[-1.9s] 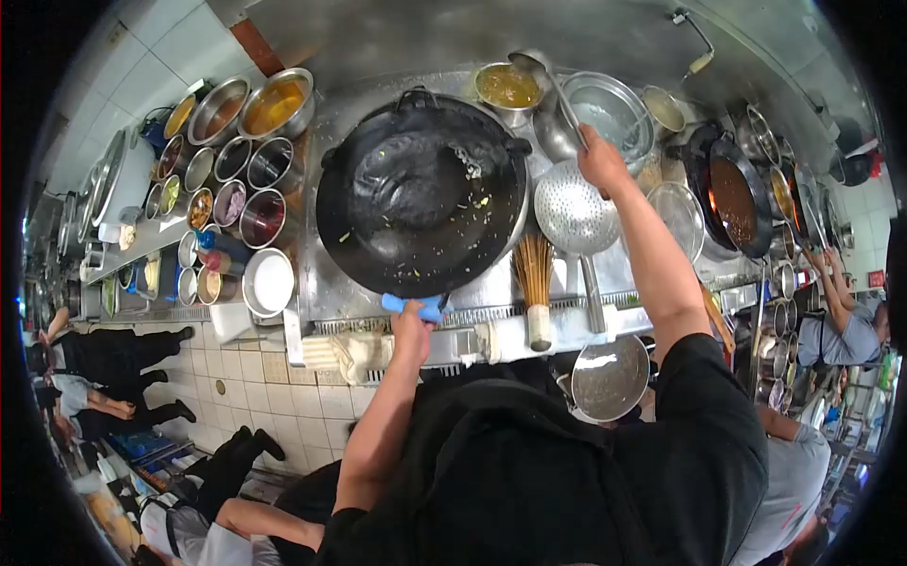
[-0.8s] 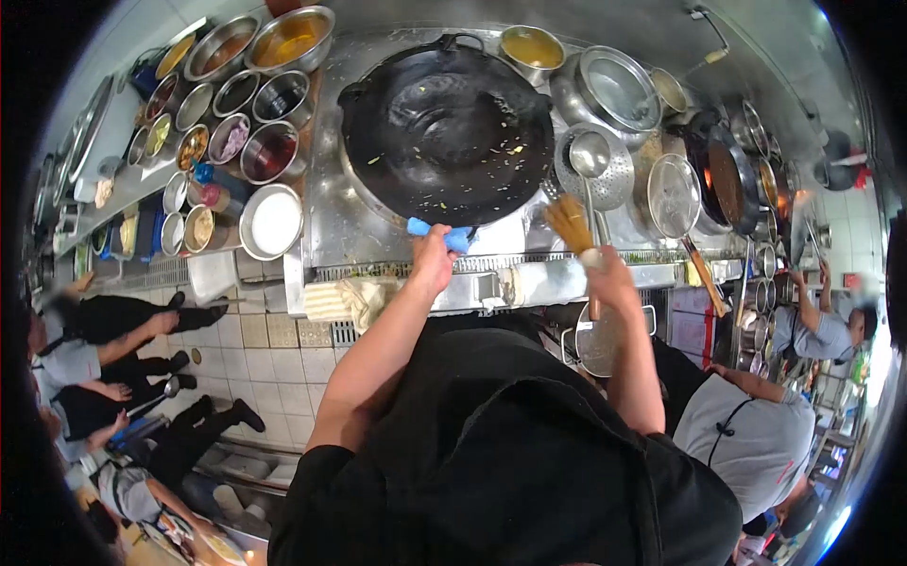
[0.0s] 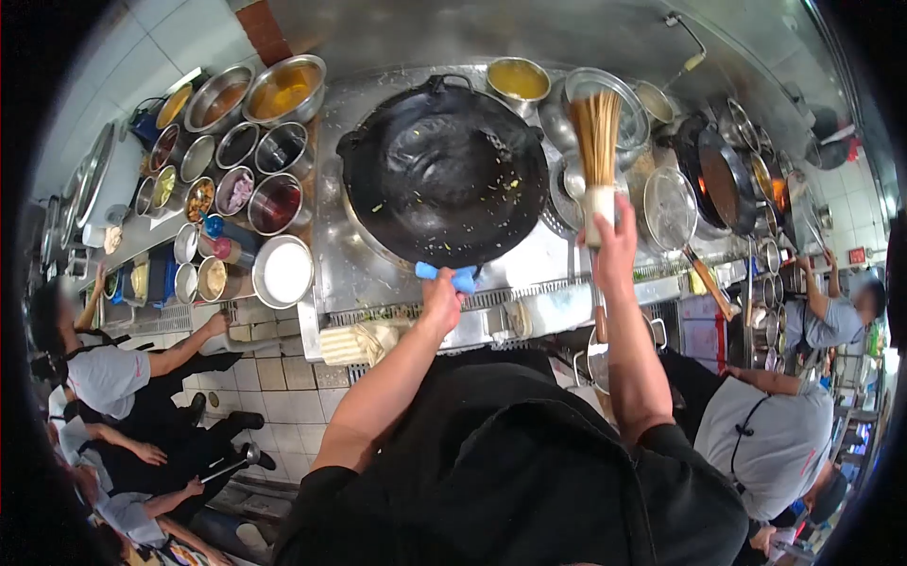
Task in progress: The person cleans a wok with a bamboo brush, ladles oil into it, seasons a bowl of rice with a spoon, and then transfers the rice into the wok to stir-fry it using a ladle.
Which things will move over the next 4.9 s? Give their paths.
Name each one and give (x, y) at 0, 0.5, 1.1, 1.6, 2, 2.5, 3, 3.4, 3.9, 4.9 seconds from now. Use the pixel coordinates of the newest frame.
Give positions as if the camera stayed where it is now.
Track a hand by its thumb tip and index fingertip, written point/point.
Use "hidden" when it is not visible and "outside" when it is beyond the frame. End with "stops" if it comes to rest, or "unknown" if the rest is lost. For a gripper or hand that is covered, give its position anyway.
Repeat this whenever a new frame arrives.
large black wok: (445, 177) (440, 184) (445, 185) (452, 192) stops
bamboo wok brush: (597, 163) (458, 48) (492, 247) (523, 170) (510, 126) (496, 112) (494, 108) (487, 113) (465, 186) (517, 180)
blue cloth: (445, 276) (454, 280) (464, 279) (464, 287) (463, 291) (463, 294) (465, 297) (467, 298) (466, 303) (474, 302)
left hand: (454, 270)/(458, 266) (454, 271)/(459, 275) (471, 275)/(472, 282) (469, 276)/(469, 274) (458, 274)/(466, 277) (459, 277)/(473, 279) (458, 281)/(474, 282) (462, 281)/(477, 282) (460, 286)/(477, 285) (463, 285)/(485, 285)
right hand: (598, 215)/(611, 195) (465, 70)/(476, 53) (553, 254)/(531, 231) (577, 186)/(557, 166) (572, 147)/(549, 125) (544, 144)/(526, 124) (539, 142)/(517, 124) (532, 144)/(513, 127) (515, 210)/(511, 196) (570, 192)/(546, 185)

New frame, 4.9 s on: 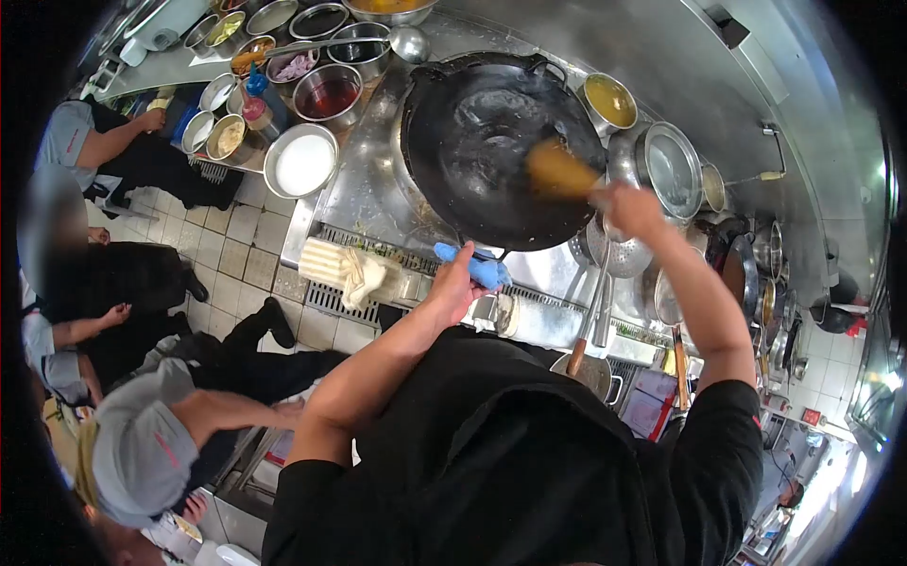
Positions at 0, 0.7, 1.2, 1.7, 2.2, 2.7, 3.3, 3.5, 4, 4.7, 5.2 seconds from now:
large black wok: (505, 156) (505, 155) (506, 154) (510, 155) (507, 151) (509, 148) (544, 148) (549, 150) (539, 148) (564, 163) (535, 143)
bamboo wok brush: (570, 177) (529, 130) (575, 129) (617, 114) (588, 171) (631, 177) (596, 252) (613, 199) (630, 262) (622, 168) (630, 217)
blue cloth: (472, 265) (477, 257) (471, 254) (477, 253) (474, 250) (458, 247) (457, 250) (458, 251) (462, 252) (468, 250) (460, 249)
left hand: (471, 243)/(490, 255) (489, 246)/(493, 248) (470, 231)/(486, 245) (487, 250)/(492, 243) (487, 250)/(490, 239) (472, 252)/(476, 244) (465, 254)/(465, 240) (466, 257)/(465, 242) (468, 256)/(468, 242) (473, 254)/(472, 236) (464, 251)/(464, 234)
right hand: (613, 213)/(594, 196) (587, 173)/(565, 150) (602, 171)/(589, 151) (649, 164)/(637, 141) (640, 213)/(620, 191) (652, 235)/(665, 201) (606, 307)/(612, 270) (619, 271)/(638, 233) (644, 314)/(643, 278) (619, 243)/(648, 214) (641, 276)/(652, 244)

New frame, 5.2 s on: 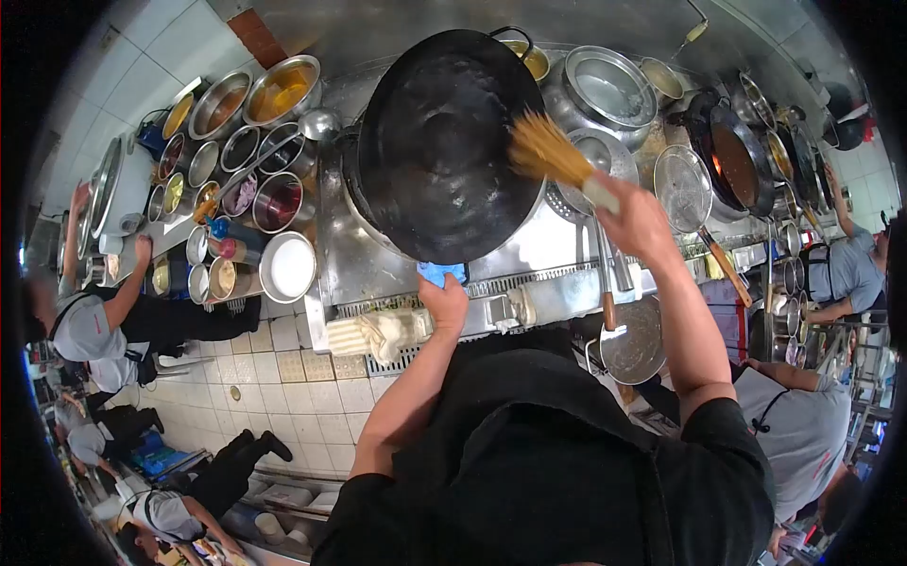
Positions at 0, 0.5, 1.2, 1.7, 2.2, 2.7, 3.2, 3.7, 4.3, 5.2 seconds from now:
large black wok: (452, 147) (446, 149) (452, 148) (431, 159) (425, 163) (426, 163) (430, 155) (447, 157) (440, 167) (440, 168)
bamboo wok brush: (563, 161) (550, 212) (545, 128) (582, 197) (544, 192) (515, 175) (494, 118) (599, 83) outside (440, 61)
blue cloth: (441, 273) (436, 274) (439, 275) (434, 273) (430, 273) (425, 258) (432, 265) (436, 278) (461, 269) (465, 267)
left hand: (446, 273)/(438, 258) (442, 275)/(432, 259) (446, 277)/(433, 263) (438, 274)/(427, 260) (435, 274)/(427, 259) (427, 257)/(422, 243) (438, 266)/(429, 254) (443, 280)/(431, 262) (462, 267)/(461, 256) (466, 261)/(469, 256)
right hand: (606, 210)/(600, 173) (600, 255)/(582, 226) (591, 185)/(579, 147) (627, 224)/(609, 196) (594, 218)/(577, 191) (561, 218)/(560, 180) (529, 166)/(535, 130) (616, 148)/(634, 120) outside (466, 59)/(466, 56)

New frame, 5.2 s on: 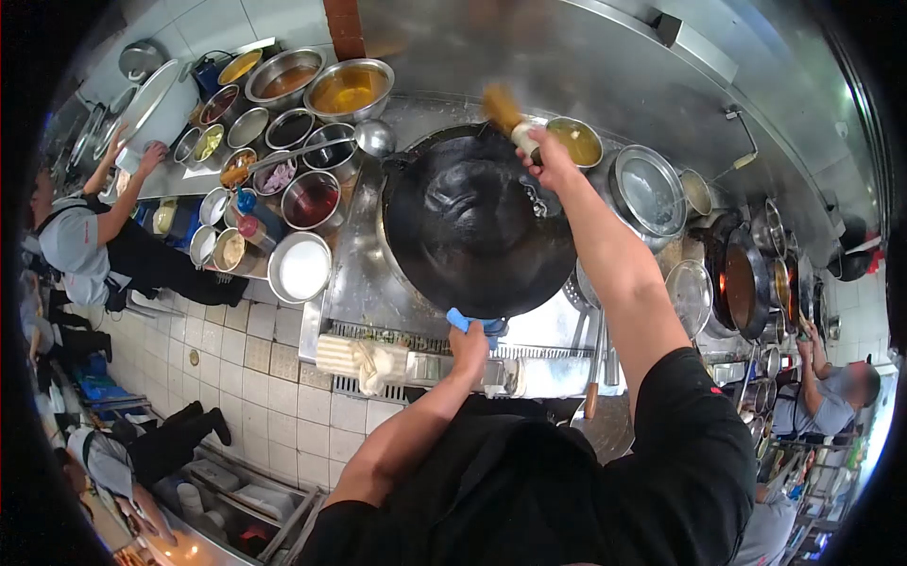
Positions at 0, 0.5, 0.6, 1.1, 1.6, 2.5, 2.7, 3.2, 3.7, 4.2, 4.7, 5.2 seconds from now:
bamboo wok brush: (512, 120) (514, 127) (537, 106) (568, 345) stops
steel ladle with wooden grip: (598, 333) (598, 333) (598, 333) (598, 333) (605, 320) (659, 206) (621, 177) (610, 170) (679, 211) (676, 227) (689, 240) (676, 291)
blue cloth: (475, 325) (476, 326) (474, 325) (462, 317) (458, 311) (420, 345) (404, 356) (391, 372) (376, 370) (366, 377) (344, 379) (319, 378)
left hand: (478, 321)/(480, 316) (479, 319)/(485, 316) (478, 323)/(481, 317) (468, 315)/(468, 304) (467, 305)/(469, 298) (404, 331)/(426, 331) (384, 348)/(407, 341) (369, 366)/(393, 357) (353, 365)/(376, 356) (339, 370)/(364, 361) (318, 372)/(342, 364) (297, 369)/(316, 360)
right hand: (539, 130)/(538, 126) (531, 138)/(517, 138) (560, 135)/(543, 134) (584, 386)/(598, 370) (602, 383)/(611, 386) (647, 273)/(659, 260) (628, 234)/(638, 216) (636, 206)/(631, 199) (674, 261)/(683, 244) (683, 248)/(685, 254) (684, 289)/(686, 278) (642, 369)/(648, 375)

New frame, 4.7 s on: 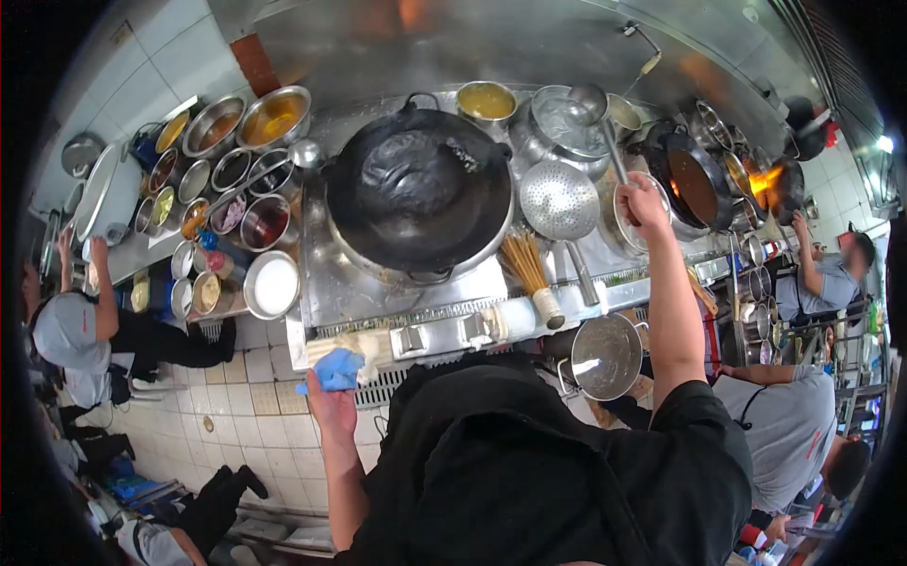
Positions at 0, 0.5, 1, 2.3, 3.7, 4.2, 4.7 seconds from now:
steel ladle with wooden grip: (612, 146) (618, 195) (606, 227) (282, 124) (271, 120) (254, 130) (293, 93)
blue cloth: (335, 371) (311, 377) (306, 379) (229, 383) (221, 375) (221, 377) (232, 361)
left hand: (309, 371)/(329, 357) (289, 373)/(305, 362) (286, 377)/(301, 363) (213, 383)/(228, 372) (206, 374)/(221, 364) (205, 376)/(221, 367) (213, 360)/(230, 351)
right hand: (622, 189)/(621, 179) (611, 278)/(621, 283) (598, 299)/(604, 305) (277, 160)/(280, 167) (263, 153)/(259, 162) (244, 131)/(245, 136) (283, 88)/(274, 99)

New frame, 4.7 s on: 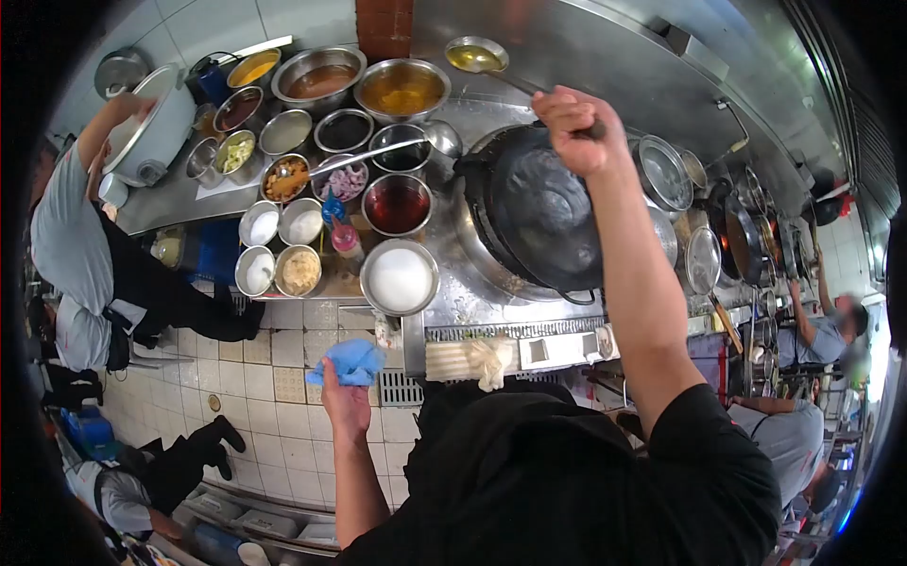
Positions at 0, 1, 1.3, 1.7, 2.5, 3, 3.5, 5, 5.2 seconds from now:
steel ladle with wooden grip: (517, 83) (633, 222) (657, 230) (651, 248) (658, 240) (675, 252) (665, 268) (677, 295) (678, 299)
blue cloth: (349, 362) (532, 408) (539, 387) (562, 349) (566, 301) (559, 295) (557, 293) stops
left hand: (323, 360)/(343, 348) (516, 405)/(526, 389) (525, 374)/(538, 369) (564, 333)/(572, 338) (573, 290)/(575, 290) (563, 287)/(566, 290) (567, 283)/(565, 288) (555, 289)/(561, 295) (551, 287)/(554, 291)
right hand: (562, 89)/(553, 95) (650, 268)/(648, 276) (674, 316)/(671, 317) (661, 325)/(656, 327) (668, 308)/(663, 310) (677, 320)/(673, 326) (667, 337)/(662, 342) (667, 346)/(660, 340) (672, 362)/(663, 358)

